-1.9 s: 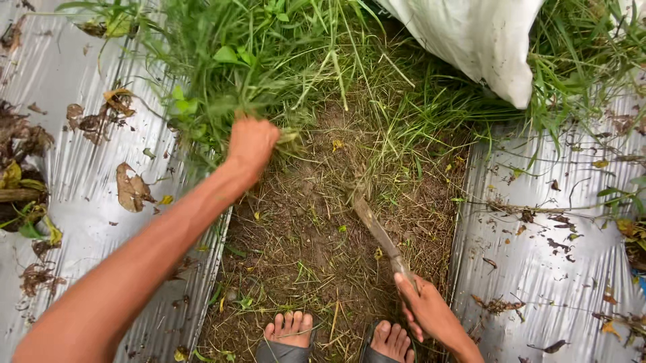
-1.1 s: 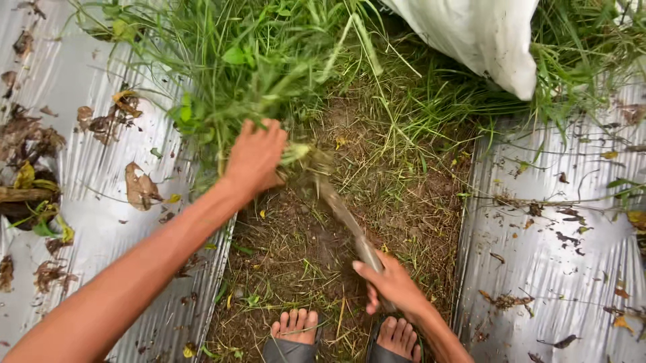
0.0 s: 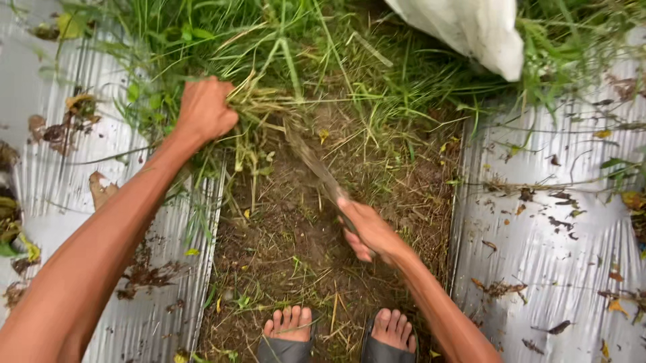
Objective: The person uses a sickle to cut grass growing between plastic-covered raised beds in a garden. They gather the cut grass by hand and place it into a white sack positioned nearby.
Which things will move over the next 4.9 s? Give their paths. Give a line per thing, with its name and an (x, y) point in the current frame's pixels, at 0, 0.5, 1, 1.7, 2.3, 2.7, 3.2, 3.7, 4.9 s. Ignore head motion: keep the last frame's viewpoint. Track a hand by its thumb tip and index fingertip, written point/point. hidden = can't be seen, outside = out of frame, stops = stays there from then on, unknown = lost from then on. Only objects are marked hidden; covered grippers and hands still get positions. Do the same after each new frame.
curved metal sickle: (325, 177) (296, 186) (367, 248) (299, 193) (357, 199) (323, 141) (383, 198) (338, 131) (332, 237)
bunch of leafy grass with pale stalks: (220, 91) (224, 86) (239, 97) (241, 81) (263, 91) (236, 65) (234, 59) (150, 140) (205, 124)
left hand: (222, 119)/(223, 114) (232, 115)/(237, 106) (248, 132)/(260, 119) (243, 99)/(246, 100) (286, 119)/(274, 116) (243, 88)/(258, 67) (237, 97)/(244, 74) (235, 160)/(228, 109) (226, 161)/(228, 134)
right hand: (341, 203)/(337, 226) (305, 201)/(312, 223) (374, 288)/(371, 273) (305, 215)/(311, 241) (373, 232)/(371, 260) (331, 159)/(337, 191) (394, 234)/(388, 262) (352, 150)/(351, 183) (343, 267)/(351, 290)

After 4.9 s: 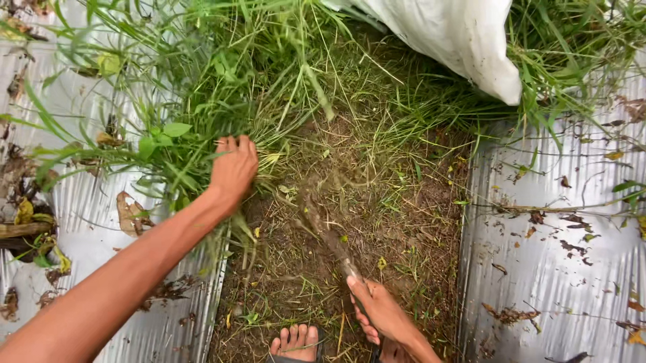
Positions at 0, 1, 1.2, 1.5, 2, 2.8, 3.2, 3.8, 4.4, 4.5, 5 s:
curved metal sickle: (337, 250) (301, 209) (299, 203) (311, 210) (303, 199) (380, 221) (376, 240) (284, 210) (326, 262) (326, 254) (356, 196)
bunch of leafy grass with pale stalks: (222, 141) (227, 150) (227, 157) (226, 153) (224, 165) (94, 248) (192, 208) (195, 204) (203, 226) (207, 224) (114, 240)
left hand: (240, 176)/(243, 150) (239, 166)/(236, 170) (234, 177)/(231, 182) (245, 174)/(229, 174) (253, 174)/(231, 167) (121, 255)/(122, 263) (226, 219)/(224, 188) (215, 202)/(213, 183) (214, 236)/(217, 193) (218, 247)/(218, 203) (129, 252)/(132, 248)
right hand: (348, 281)/(354, 304) (302, 199)/(306, 227) (307, 213)/(310, 241) (320, 231)/(321, 249) (313, 221)/(314, 249) (383, 252)/(383, 252) (380, 275)/(382, 287) (295, 231)/(312, 269) (339, 288)/(346, 307) (339, 283)/(345, 302) (375, 245)/(385, 240)

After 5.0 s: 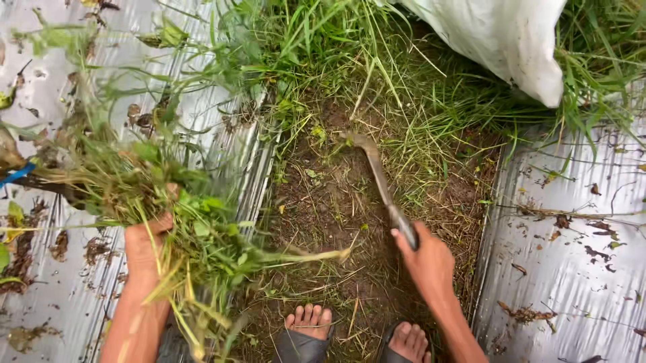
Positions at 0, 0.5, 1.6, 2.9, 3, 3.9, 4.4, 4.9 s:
curved metal sickle: (383, 187) (397, 173) stops
white sack: (493, 36) (493, 36) (493, 36) (493, 36) (493, 36) outside outside outside
bunch of leafy grass with pale stalks: (159, 202) (331, 201) (489, 280) outside outside outside outside outside
left hand: (172, 214)/(174, 212) (324, 191)/(318, 182) (366, 162)/(366, 162) outside outside outside outside outside
right hand: (398, 234)/(407, 231) (370, 223)/(363, 206) (531, 286)/(546, 272) outside outside (593, 38)/(592, 15) (598, 17)/(585, 36) outside

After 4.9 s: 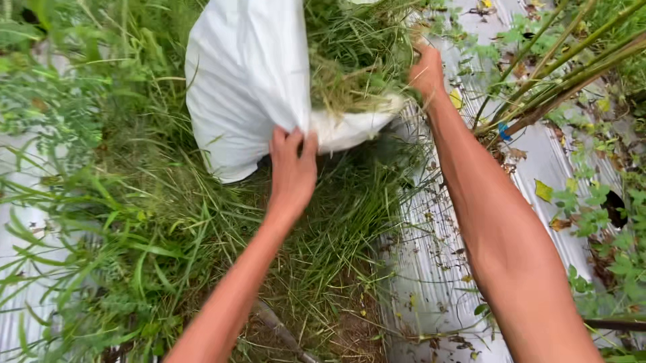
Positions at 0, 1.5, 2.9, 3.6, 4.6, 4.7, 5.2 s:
curved metal sickle: (287, 338) outside (370, 323) (360, 276) (362, 333) (348, 291) (359, 335)
white sack: (283, 76) (295, 163) stops
bunch of thin green grass: hidden (356, 239) (356, 239) (328, 201) (321, 196) (321, 198) (315, 202)
left hand: (312, 133)/(315, 135) (391, 317)/(403, 296) (321, 233)/(370, 230) (325, 225)/(322, 233) (318, 226)/(320, 230) (317, 223)/(321, 228) (314, 223)/(312, 223)
right hand: (412, 66)/(406, 39) outside outside (359, 304)/(352, 325) outside (353, 328)/(356, 362) outside

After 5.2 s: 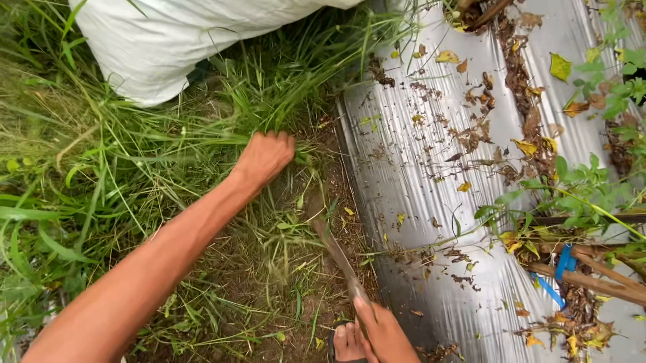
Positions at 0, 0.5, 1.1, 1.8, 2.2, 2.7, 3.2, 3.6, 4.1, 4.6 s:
curved metal sickle: (343, 264) (309, 169) (313, 216) (366, 297) (331, 276) (328, 279) (299, 257) (243, 223) (320, 261) (277, 208)
bunch of thin green grass: (271, 117) (257, 115) (256, 124) (248, 156) (244, 155) (232, 150) (221, 148) (214, 129) (209, 122) (203, 136)
left hand: (278, 149)/(276, 148) (264, 158)/(262, 159) (257, 159)/(259, 167) (262, 225)/(284, 157) (254, 177)/(244, 192) (242, 186)/(241, 190) (220, 181)/(218, 183) (227, 166)/(218, 154) (226, 160)/(214, 155) (207, 167)/(203, 164)
right hand: (349, 312)/(358, 318) (314, 183)/(312, 215) (322, 239)/(327, 275) (388, 345)/(381, 362) (342, 304)/(350, 349) (343, 310)/(346, 345) (314, 276)/(318, 304) (252, 229)/(250, 258) (335, 287)/(333, 319) (289, 222)/(291, 254)

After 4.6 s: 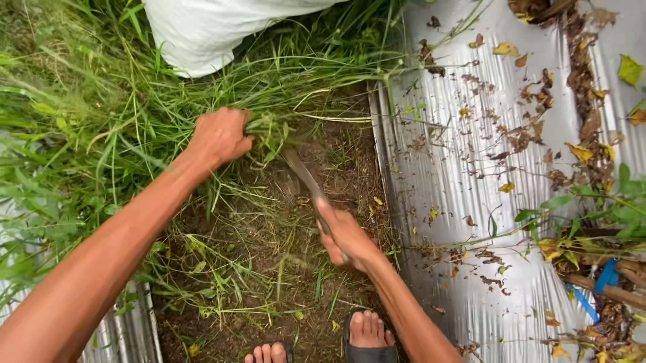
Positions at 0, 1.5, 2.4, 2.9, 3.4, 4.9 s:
curved metal sickle: (311, 187) (358, 214) (349, 142) (346, 157) (305, 130) (344, 252)
bunch of thin green grass: (247, 106) (276, 89) (268, 97) (270, 103) (242, 95) (127, 254)
left hand: (244, 139)/(240, 136) (287, 126)/(282, 115) (288, 120)/(271, 111) (285, 134)/(277, 124) (263, 118)/(255, 113) (157, 287)/(138, 303)
right hand: (322, 202)/(320, 234) (368, 235)/(361, 273) (360, 166)/(354, 202) (362, 178)/(366, 225) (306, 133)/(306, 164) (355, 283)/(368, 310)

